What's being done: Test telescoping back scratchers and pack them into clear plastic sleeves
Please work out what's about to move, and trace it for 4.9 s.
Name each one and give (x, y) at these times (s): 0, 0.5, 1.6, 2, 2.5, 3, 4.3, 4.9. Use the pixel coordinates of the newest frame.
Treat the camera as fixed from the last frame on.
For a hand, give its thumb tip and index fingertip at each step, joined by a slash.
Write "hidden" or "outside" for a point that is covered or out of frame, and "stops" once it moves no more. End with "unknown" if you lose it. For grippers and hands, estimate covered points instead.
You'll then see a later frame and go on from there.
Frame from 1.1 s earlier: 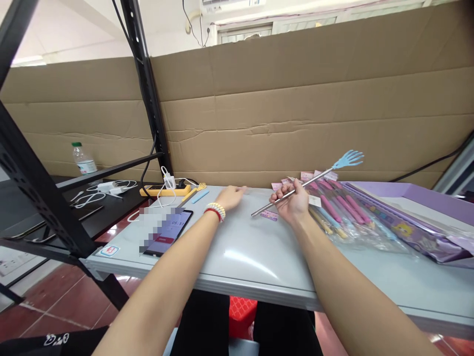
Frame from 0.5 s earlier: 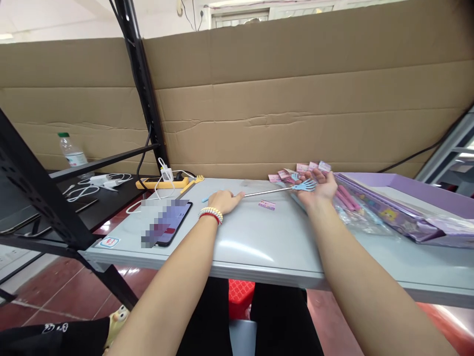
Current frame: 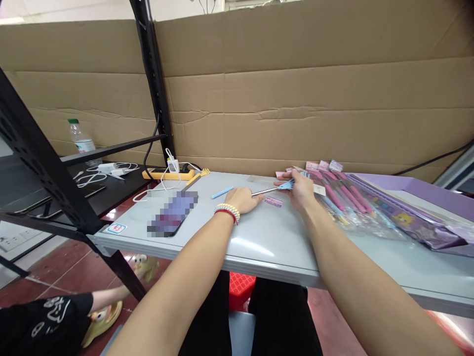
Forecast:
metal back scratcher with blue claw: (268, 191) (264, 190) (258, 190) (258, 190) (231, 181) (219, 182) (198, 181) (200, 179)
left hand: (262, 194)/(249, 202) (251, 197)/(244, 200) (214, 180)/(207, 180) (234, 172)/(229, 180) (225, 186)/(225, 187) (217, 186)/(216, 185) (217, 181)/(208, 182) (237, 187)/(229, 186)
right hand: (292, 169)/(288, 174) (269, 188)/(279, 179) (274, 186)/(281, 178) (273, 186)/(278, 178) (273, 182)/(282, 177) (268, 186)/(272, 182) (269, 189)/(269, 189) (269, 206)/(277, 204)

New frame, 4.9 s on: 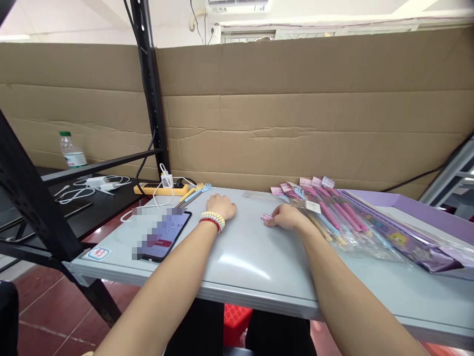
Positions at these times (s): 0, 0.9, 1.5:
clear plastic sleeve with pink label: (267, 218) (258, 206) (249, 200)
left hand: (232, 204)/(224, 203) (254, 214)/(260, 193) (252, 207)/(244, 196)
right hand: (265, 225)/(274, 222) (254, 211)/(258, 206) (256, 209)/(256, 201)

